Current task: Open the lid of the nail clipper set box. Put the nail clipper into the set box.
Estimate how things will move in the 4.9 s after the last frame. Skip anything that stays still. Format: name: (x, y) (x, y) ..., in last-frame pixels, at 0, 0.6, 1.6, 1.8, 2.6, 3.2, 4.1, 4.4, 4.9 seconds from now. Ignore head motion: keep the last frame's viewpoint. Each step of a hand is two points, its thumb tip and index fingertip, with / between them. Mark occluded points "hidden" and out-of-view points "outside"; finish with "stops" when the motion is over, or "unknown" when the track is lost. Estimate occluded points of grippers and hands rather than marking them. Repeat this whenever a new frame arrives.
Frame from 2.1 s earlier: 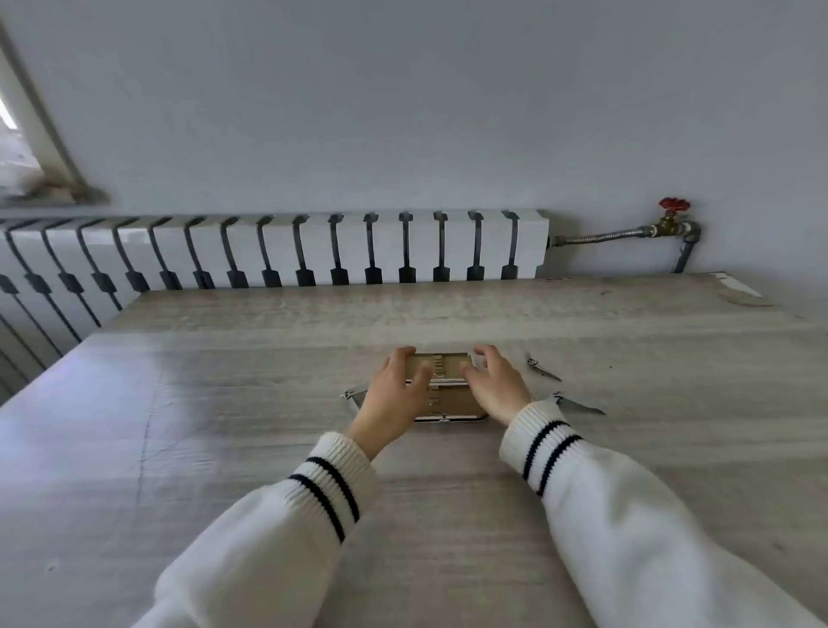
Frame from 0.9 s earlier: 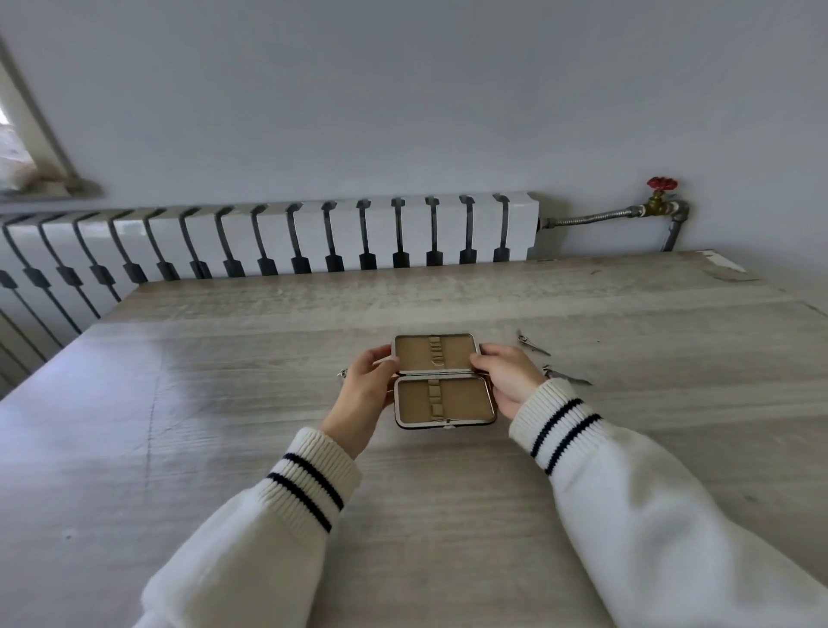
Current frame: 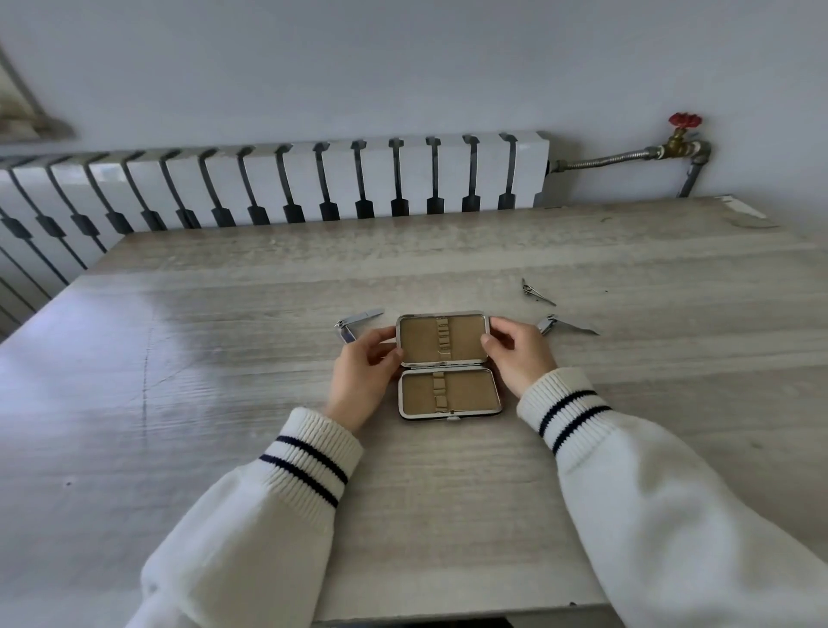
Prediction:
silver nail clipper: (558, 324) (558, 324) (543, 331) (537, 331) (478, 324) (451, 333) (446, 332) (450, 328) (457, 321)
left hand: (400, 348)/(403, 329) (407, 356)/(401, 327) (410, 357)/(407, 336) (410, 357)/(408, 336) (412, 350)/(414, 333) (422, 346)/(423, 353) (425, 345)/(426, 353) (435, 346)/(435, 349) (444, 324)/(443, 344)
right hand: (484, 333)/(477, 337) (479, 343)/(480, 318) (562, 326)/(561, 314) (557, 326)/(556, 322) (498, 316)/(499, 305) (472, 322)/(472, 312) (464, 319)/(465, 314) (465, 316)/(466, 314) (466, 311)/(468, 304)

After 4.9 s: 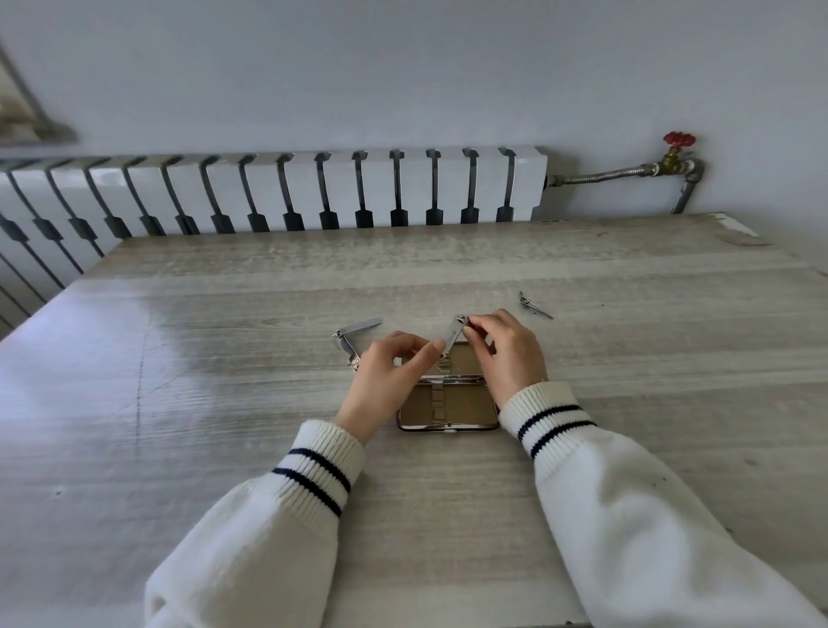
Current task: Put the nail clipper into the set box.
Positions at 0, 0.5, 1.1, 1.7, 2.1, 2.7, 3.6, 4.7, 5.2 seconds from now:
silver nail clipper: (455, 334) (452, 331) (445, 339) (451, 339) (451, 338) (440, 338) (433, 356) (440, 349) (430, 345)
left hand: (442, 337)/(441, 357) (432, 337)/(434, 359) (421, 346)/(417, 356) (424, 345)/(423, 350) (423, 344)/(419, 353) (433, 351)/(433, 359) (424, 344)/(420, 346) (419, 350)/(420, 333) (407, 372)/(417, 352)
right hand: (465, 324)/(466, 317) (467, 338)/(466, 329) (471, 326)/(483, 354) (473, 329)/(470, 342) (478, 336)/(487, 338) (467, 333)/(461, 333) (452, 347)/(445, 337) (437, 359)/(440, 354) (432, 364)/(436, 357)

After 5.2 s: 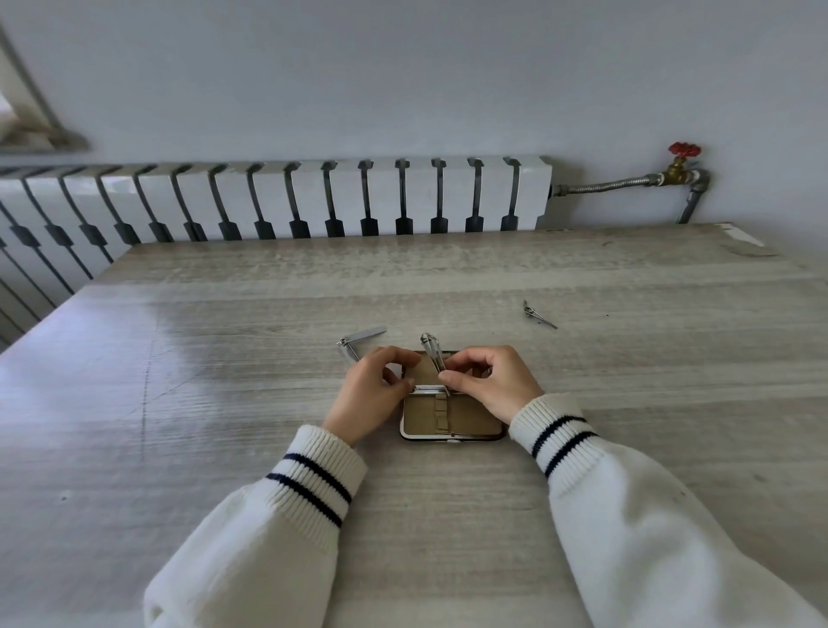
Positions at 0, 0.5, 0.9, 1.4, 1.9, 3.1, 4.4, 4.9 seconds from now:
silver nail clipper: (435, 355) (436, 375) (438, 381) (440, 382) (434, 397) (434, 401) (434, 400) (442, 401)
right hand: (436, 374)/(440, 366) (449, 378)/(447, 372) (450, 381)/(447, 372) (456, 389)/(452, 372) (450, 399)/(446, 390) (452, 406)/(436, 393) (448, 401)/(435, 395) (461, 381)/(451, 377)

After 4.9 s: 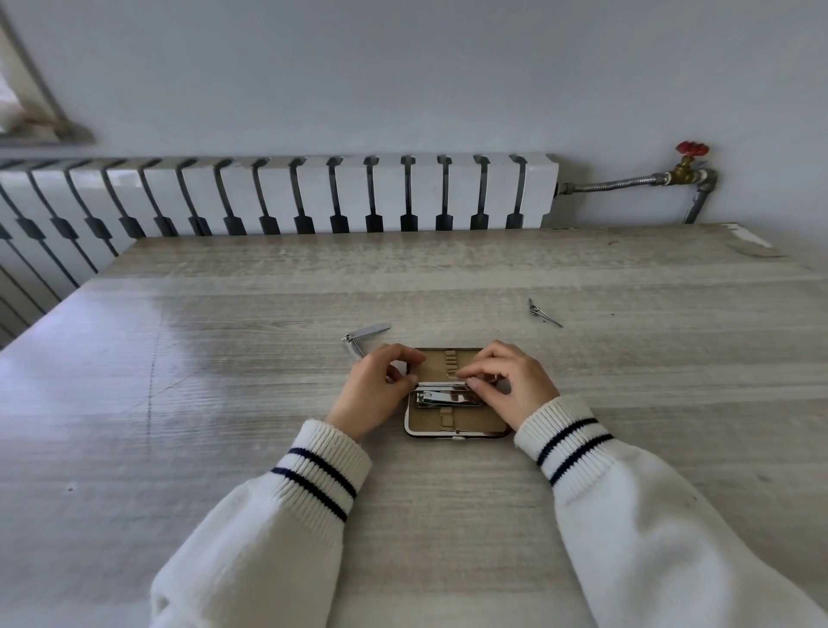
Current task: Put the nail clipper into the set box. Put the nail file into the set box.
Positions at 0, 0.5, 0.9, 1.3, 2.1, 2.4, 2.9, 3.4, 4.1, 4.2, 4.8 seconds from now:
large silver nail clipper with flat lever: (361, 335) (361, 335) (361, 335) (361, 335) (367, 354) (366, 352) (371, 349) (374, 337) (436, 356) (438, 356) (440, 363)
left hand: (416, 374)/(427, 358) (416, 375)/(427, 359) (414, 365)/(422, 347) (372, 349)/(370, 323) (357, 348)/(358, 326) (358, 341)/(360, 319) (361, 331)/(360, 318) (359, 324)/(361, 315) (413, 341)/(411, 341) (414, 344)/(412, 343) (419, 348)/(418, 346)
right hand: (466, 378)/(456, 374) (471, 380)/(465, 376) (472, 380)/(468, 377) (472, 382)/(467, 378) (472, 381)/(467, 377) (472, 381)/(466, 377) (472, 382)/(467, 378) (472, 379)/(466, 373) (483, 340)/(468, 348) (478, 344)/(468, 355) (476, 355)/(466, 358)

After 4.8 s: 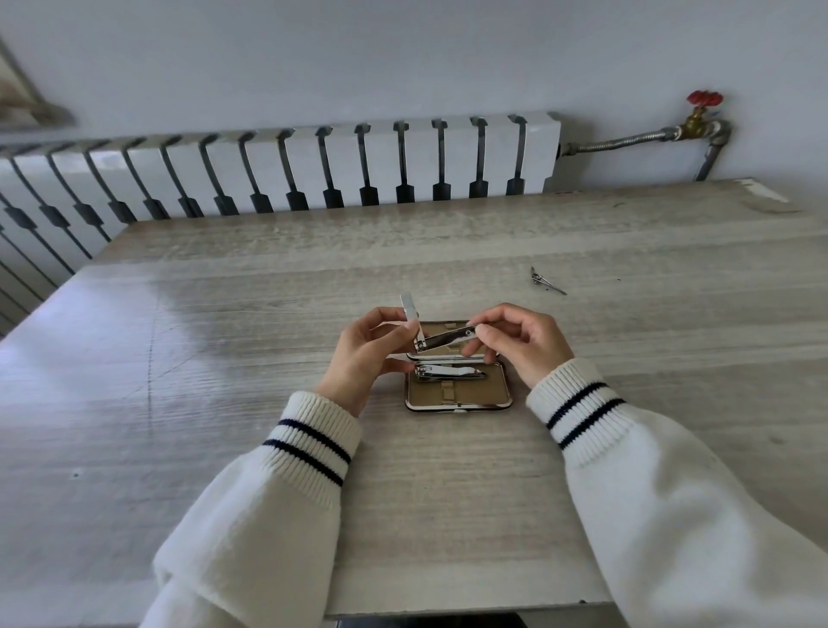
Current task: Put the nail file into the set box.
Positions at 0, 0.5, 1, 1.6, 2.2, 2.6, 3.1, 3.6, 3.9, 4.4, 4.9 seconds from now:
large silver nail clipper with flat lever: (436, 335) (439, 336) (451, 326) (450, 320) (444, 320) (438, 328) (441, 321) (444, 328) (445, 328) (454, 333) (459, 331)
left hand: (417, 321)/(415, 320) (425, 321)/(423, 311) (430, 329)/(435, 321) (429, 316)/(427, 310) (403, 304)/(416, 302) (399, 301)/(416, 304) (402, 299)/(417, 301) (413, 308)/(421, 311) (420, 312)/(434, 305) (429, 324)/(445, 284) (436, 337)/(457, 308)
right hand: (476, 327)/(466, 329) (478, 335)/(471, 339) (490, 325)/(490, 329) (486, 327)/(477, 325) (484, 331)/(471, 328) (482, 334)/(466, 334) (482, 320)/(485, 331) (482, 329)/(482, 340) stops

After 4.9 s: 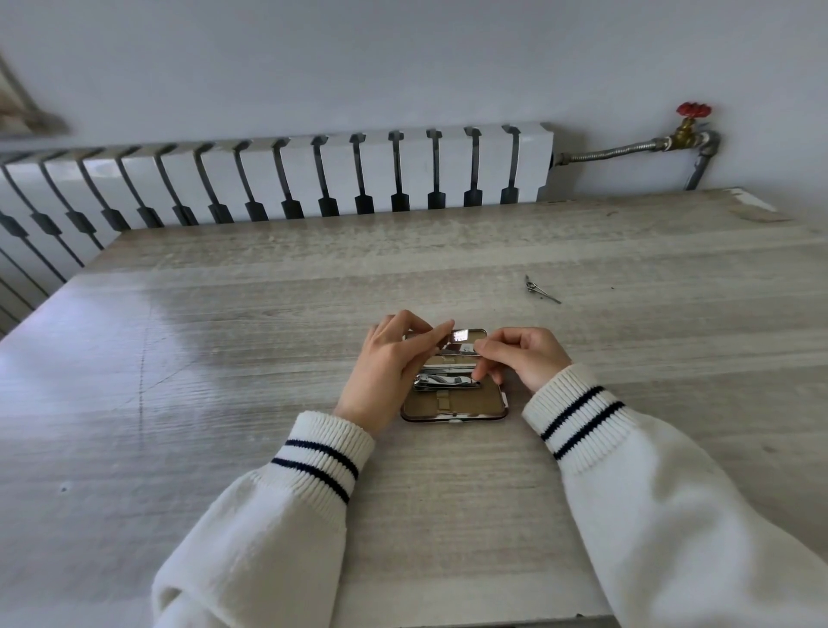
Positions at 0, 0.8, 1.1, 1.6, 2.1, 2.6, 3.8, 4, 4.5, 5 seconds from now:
manicure set case with tan lining: (453, 374) (453, 374) (453, 374) (453, 374) (451, 373) (453, 367) (455, 354) stops
large silver nail clipper with flat lever: (454, 342) (448, 348) (444, 350) (436, 353) (429, 354) (426, 355) (413, 370) (413, 370) (414, 374) (419, 376)
left hand: (431, 346)/(452, 318) (438, 353)/(443, 340) (436, 357)/(441, 341) (427, 359)/(432, 346) (419, 359)/(424, 348) (418, 360)/(422, 349) (404, 371)/(411, 358) (404, 372)/(412, 359) (405, 376)/(412, 364) (411, 378)/(418, 367)
right hand: (471, 344)/(474, 355) (471, 340)/(472, 354) (470, 340)/(469, 354) (473, 341)/(465, 347) (472, 366)/(471, 362) (473, 360)/(471, 356) (481, 350)/(477, 346) stops

